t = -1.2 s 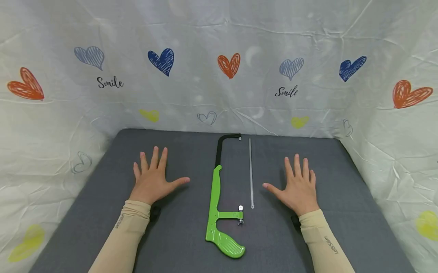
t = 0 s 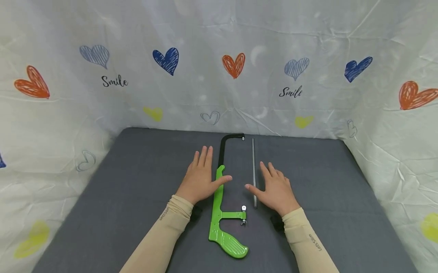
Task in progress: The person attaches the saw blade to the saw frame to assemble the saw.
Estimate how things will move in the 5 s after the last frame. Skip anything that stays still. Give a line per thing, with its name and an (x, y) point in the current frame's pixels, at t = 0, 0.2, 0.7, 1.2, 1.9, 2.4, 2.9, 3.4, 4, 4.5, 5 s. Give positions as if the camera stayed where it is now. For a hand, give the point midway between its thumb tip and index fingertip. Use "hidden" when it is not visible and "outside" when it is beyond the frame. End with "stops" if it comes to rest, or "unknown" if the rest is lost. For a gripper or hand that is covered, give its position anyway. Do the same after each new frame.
green and black hacksaw frame: (218, 193) (218, 193) (218, 193) (218, 193) (217, 199) stops
left hand: (208, 161) (213, 160) (214, 165) (213, 171) (209, 174) stops
right hand: (241, 172) (237, 172) (233, 176) (240, 181) (241, 188) (244, 188) (242, 188) (242, 188) (242, 188) (238, 183) (236, 178)

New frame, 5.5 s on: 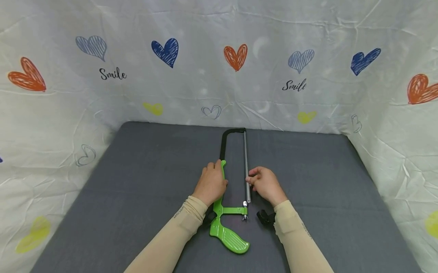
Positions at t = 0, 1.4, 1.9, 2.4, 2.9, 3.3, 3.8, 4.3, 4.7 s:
left hand: (210, 169) (211, 168) (211, 168) (211, 173) (209, 181) (209, 185) stops
right hand: (234, 175) (232, 177) (232, 177) (232, 177) (234, 181) (232, 205) (232, 209) (234, 210) (229, 215)

